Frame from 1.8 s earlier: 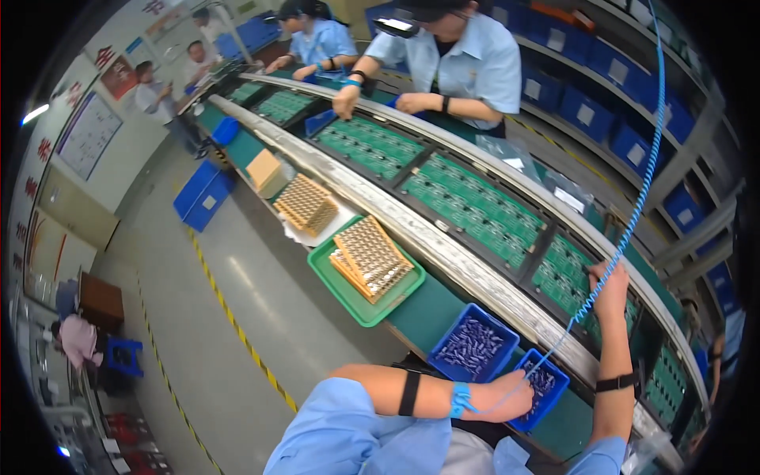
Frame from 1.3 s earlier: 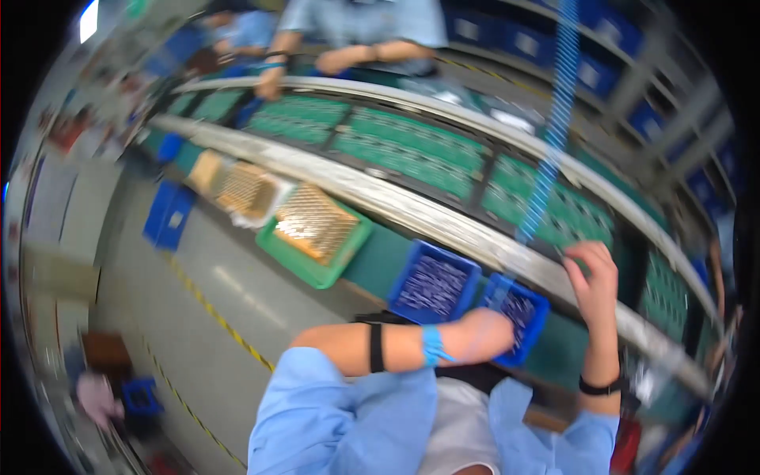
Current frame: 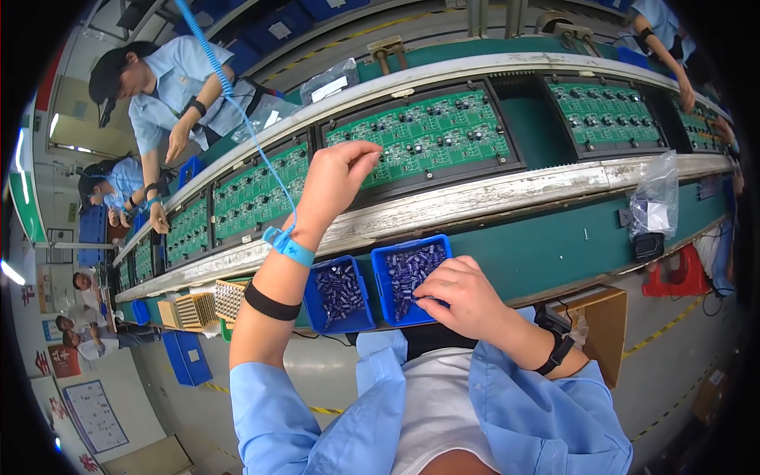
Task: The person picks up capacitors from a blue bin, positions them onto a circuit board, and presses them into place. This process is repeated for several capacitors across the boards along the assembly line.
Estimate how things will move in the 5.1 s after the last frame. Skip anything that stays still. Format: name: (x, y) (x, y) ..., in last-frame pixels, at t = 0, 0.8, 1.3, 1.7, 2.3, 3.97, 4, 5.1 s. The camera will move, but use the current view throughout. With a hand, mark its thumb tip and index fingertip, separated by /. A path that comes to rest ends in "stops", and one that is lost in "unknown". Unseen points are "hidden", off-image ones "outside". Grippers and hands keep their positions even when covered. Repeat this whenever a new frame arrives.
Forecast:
purple capacitor: hidden hidden hidden hidden hidden (378, 185) (382, 181) (422, 98)
left hand: (365, 156)/(366, 146) (370, 155)/(372, 148) (365, 160)/(367, 153) (367, 157)/(368, 150) (373, 156)/(373, 149) (388, 298)/(388, 281) (395, 300)/(397, 286) (455, 295)/(454, 288)
right hand: (413, 310)/(412, 302) (400, 314)/(402, 308) (390, 319)/(392, 312) (386, 320)/(388, 312) (381, 313)/(380, 309) (371, 197)/(358, 188) (375, 190)/(361, 180) (411, 103)/(413, 97)

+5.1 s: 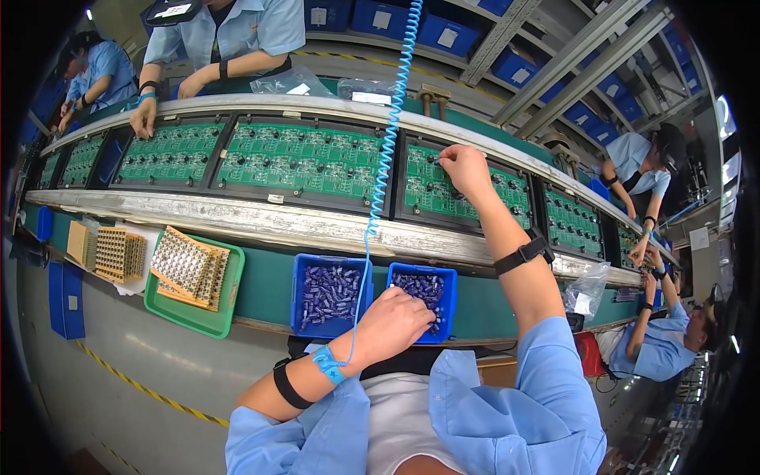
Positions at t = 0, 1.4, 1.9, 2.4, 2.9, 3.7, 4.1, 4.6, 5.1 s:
purple capacitor: hidden (412, 262) (319, 168) (305, 158) (319, 174) (303, 170) (295, 171) hidden hidden
left hand: (415, 332)/(416, 326) (395, 273)/(399, 259) (302, 165)/(304, 156) (290, 149)/(291, 142) (305, 168)/(310, 160) (289, 163)/(293, 158) (283, 160)/(287, 155) (284, 157)/(286, 154) (296, 158)/(296, 156)
right hand: (429, 158)/(432, 154) (438, 196)/(441, 186) (278, 325)/(283, 315) (246, 325)/(252, 318) (235, 327)/(243, 318) (212, 321)/(220, 313) (204, 318)/(213, 312) (203, 313)/(207, 308) (210, 304)/(216, 301)

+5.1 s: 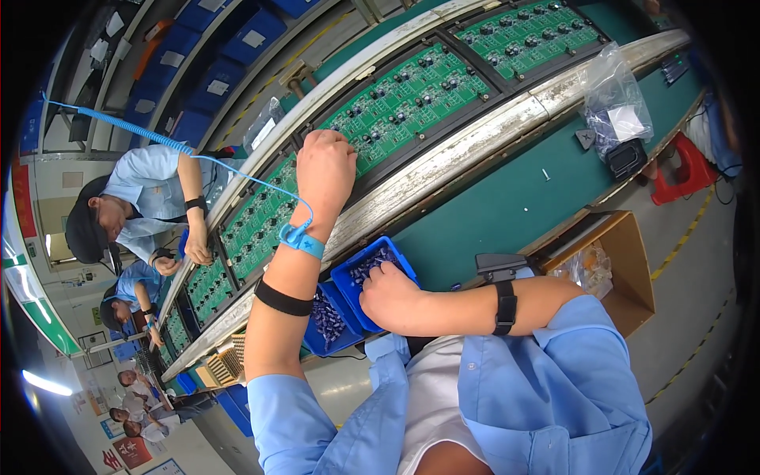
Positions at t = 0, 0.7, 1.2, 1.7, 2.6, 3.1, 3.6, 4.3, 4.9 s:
purple capacitor: hidden hidden (418, 183) (430, 95) (421, 69) hidden hidden hidden hidden
purple capacitor: hidden hidden hidden hidden hidden hidden hidden (418, 178) (447, 163)
left hand: (340, 152)/(338, 151) (365, 137)/(362, 133) (366, 136)/(358, 121) (459, 256)/(460, 253) (485, 235)/(484, 236) (490, 232)/(489, 231) (479, 229)/(477, 228) (403, 196)/(403, 182) (435, 188)/(430, 175)
right hand: (366, 310)/(370, 304) (383, 283)/(380, 278) (410, 193)/(400, 193) (426, 97)/(418, 97) (421, 80)/(418, 76) (424, 78)/(425, 77) (421, 77)/(416, 71) (422, 191)/(415, 179) (452, 172)/(442, 161)

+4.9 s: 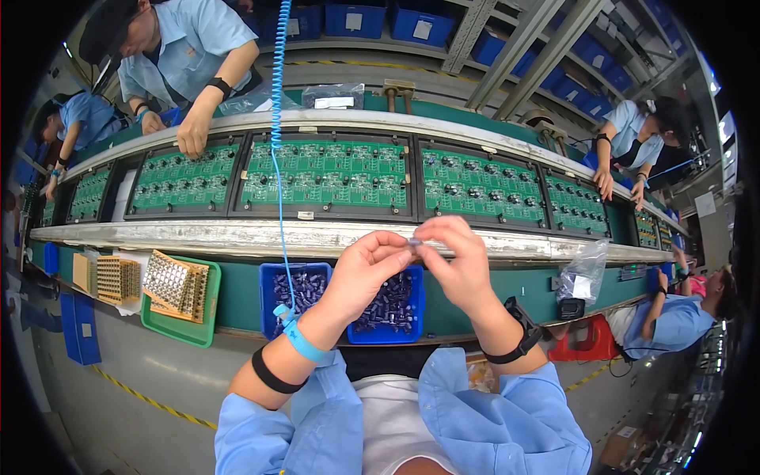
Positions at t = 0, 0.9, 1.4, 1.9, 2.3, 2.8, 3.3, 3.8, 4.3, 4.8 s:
purple capacitor: (414, 242) (450, 185) (460, 190) hidden hidden hidden hidden hidden hidden hidden
left hand: (392, 256)/(393, 243) (326, 328)/(324, 314) unknown
right hand: (413, 252)/(411, 238) (445, 190)/(444, 186) (453, 192)/(452, 189) (466, 169)/(467, 165) (465, 163)/(467, 159) (462, 161)/(465, 157) (455, 164)/(459, 161) (463, 156)/(463, 154) (467, 161)/(467, 156) (465, 162)/(466, 157)

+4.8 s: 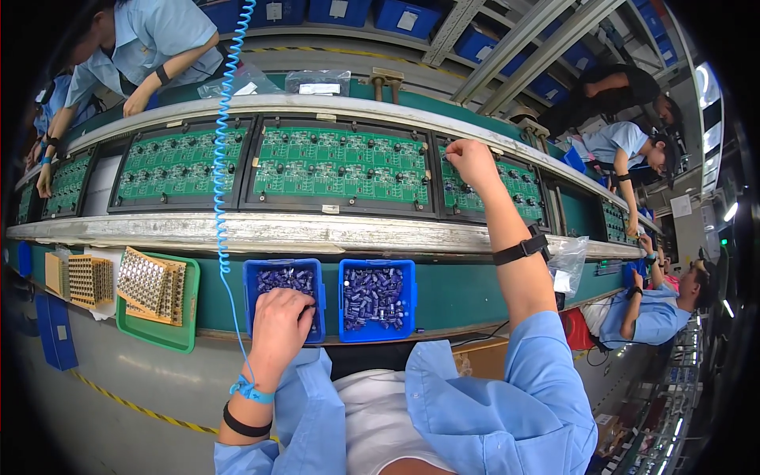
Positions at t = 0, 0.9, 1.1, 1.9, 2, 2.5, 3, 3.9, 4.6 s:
purple capacitor: hidden (326, 283) (351, 279) (361, 272) (363, 269) (411, 186) (389, 176) hidden hidden
purple capacitor: hidden hidden hidden hidden hidden hidden hidden (289, 297) (319, 286)
green circuit board in black carrier: (341, 166) (341, 166) (341, 166) (341, 166) (341, 166) (341, 166) (341, 166) (339, 190) (349, 188)
left hand: (300, 318)/(300, 310) (313, 294)/(312, 286) (330, 278)/(334, 274) (311, 281)/(314, 274) (294, 288)/(292, 280) (275, 327)/(275, 316) (276, 328)/(276, 321) (280, 306)/(277, 299) (314, 302)/(308, 295)
right hand: (437, 153)/(438, 149) (387, 232)/(389, 221) (353, 298)/(352, 287) (354, 278)/(353, 267) (356, 276)/(355, 265) (404, 191)/(404, 185) (385, 177)/(384, 170) (396, 188)/(397, 179) (416, 250)/(416, 239)

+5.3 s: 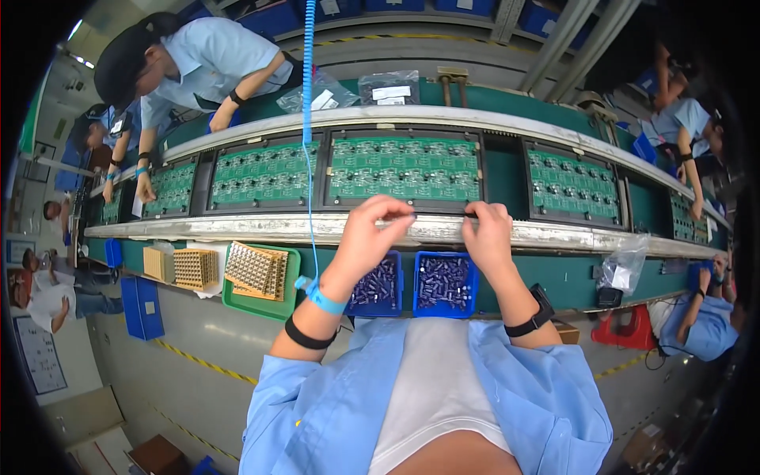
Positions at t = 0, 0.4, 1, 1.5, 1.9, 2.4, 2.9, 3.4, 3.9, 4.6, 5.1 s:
purple capacitor: (413, 214) (420, 174) (435, 185) (430, 183) (430, 183) hidden hidden hidden hidden hidden hidden
purple capacitor: hidden hidden hidden hidden hidden hidden hidden hidden hidden (461, 247) (486, 194)
left hand: (398, 224)/(399, 215) (407, 176)/(405, 170) (421, 180)/(421, 173) (418, 177)/(419, 171) (419, 175)/(421, 169) (419, 174)/(422, 171) (418, 172)/(419, 167) (412, 168)/(414, 164) (417, 170)/(419, 166) (443, 179)/(445, 171) (421, 307)/(421, 303)
right hand: (458, 226)/(460, 217) (421, 281)/(421, 273) (392, 305)/(394, 299) (387, 295)/(388, 294) (383, 293)/(385, 292) (381, 292)/(382, 291) (373, 291)/(375, 289) (362, 289)/(363, 287) (360, 288)/(359, 285) (456, 244)/(445, 239) (482, 193)/(477, 188)

